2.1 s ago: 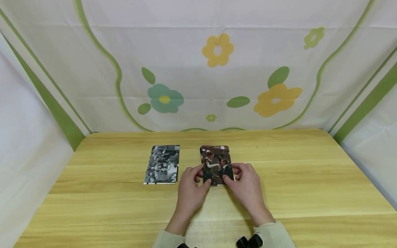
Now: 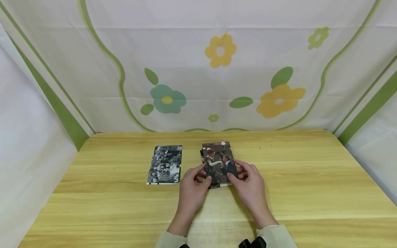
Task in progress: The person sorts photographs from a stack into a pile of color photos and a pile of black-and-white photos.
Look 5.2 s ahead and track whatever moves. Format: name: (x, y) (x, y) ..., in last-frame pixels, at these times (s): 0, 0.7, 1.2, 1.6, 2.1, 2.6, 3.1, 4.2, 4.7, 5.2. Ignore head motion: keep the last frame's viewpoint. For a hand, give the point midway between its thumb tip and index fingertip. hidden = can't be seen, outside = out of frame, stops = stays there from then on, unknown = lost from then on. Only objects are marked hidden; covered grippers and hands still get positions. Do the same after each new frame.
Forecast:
dark color photo of a dancing couple: (219, 162) (219, 161) (219, 158) (218, 158) (229, 160) (263, 162) (277, 167) (276, 170) (275, 169) (274, 166)
left hand: (208, 173) (208, 172) (208, 170) (207, 169) (218, 170) (251, 169) (267, 173) (268, 177) stops
right hand: (232, 169) (231, 169) (233, 165) (233, 164) (245, 166) (281, 170) (296, 175) (293, 179) stops

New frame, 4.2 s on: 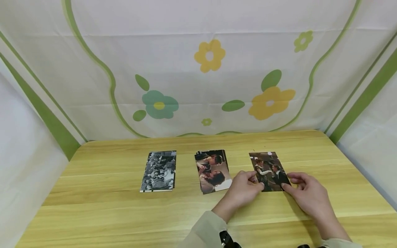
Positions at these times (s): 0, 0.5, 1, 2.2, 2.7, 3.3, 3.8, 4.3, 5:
left hand: (262, 179) (263, 179) (264, 180) (198, 179) (196, 181) (196, 181) (194, 177) (192, 177) (202, 183)
right hand: (287, 179) (287, 180) (286, 178) (232, 175) (229, 175) (230, 174) (232, 172) (233, 172) (229, 178)

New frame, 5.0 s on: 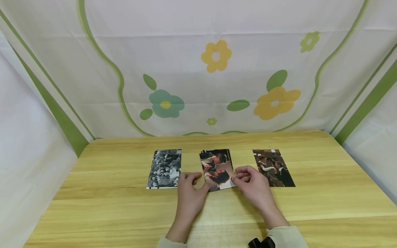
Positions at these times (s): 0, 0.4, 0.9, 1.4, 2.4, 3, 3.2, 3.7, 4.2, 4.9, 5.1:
color close-up photo of a couple face to face: (218, 170) (218, 170) (218, 170) (218, 169) (218, 169) (218, 168) (217, 168) (218, 167) (217, 165) (216, 160) (216, 160)
left hand: (207, 181) (208, 180) (209, 179) (209, 178) (208, 177) (207, 178) (207, 178) (206, 178) (206, 176) (203, 169) (203, 170)
right hand: (234, 177) (232, 179) (231, 180) (231, 179) (230, 178) (230, 177) (231, 176) (232, 175) (230, 172) (229, 167) (229, 167)

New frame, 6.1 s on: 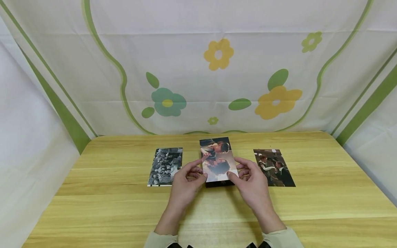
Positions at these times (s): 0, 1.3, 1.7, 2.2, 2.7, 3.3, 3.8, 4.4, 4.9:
color close-up photo of a couple face to face: (218, 159) (273, 161) (272, 164) (272, 167) stops
left hand: (206, 170) (263, 168) (263, 171) (265, 173) (264, 175) (263, 176) (260, 173) (199, 169) (190, 169)
right hand: (232, 167) (290, 172) (289, 175) (291, 178) (289, 178) (288, 178) (287, 175) (243, 159) (236, 160)

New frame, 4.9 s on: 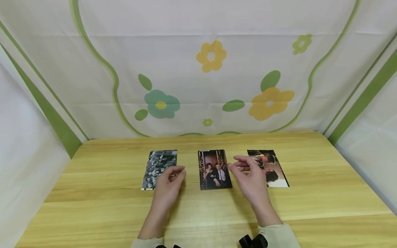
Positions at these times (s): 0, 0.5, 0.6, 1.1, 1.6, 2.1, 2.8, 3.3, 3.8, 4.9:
left hand: (184, 171) (190, 171) (195, 173) (199, 175) (199, 176) (200, 177) (202, 180) stops
right hand: (232, 161) (231, 164) (230, 164) (229, 166) (229, 166) (230, 167) (229, 170) (226, 173) stops

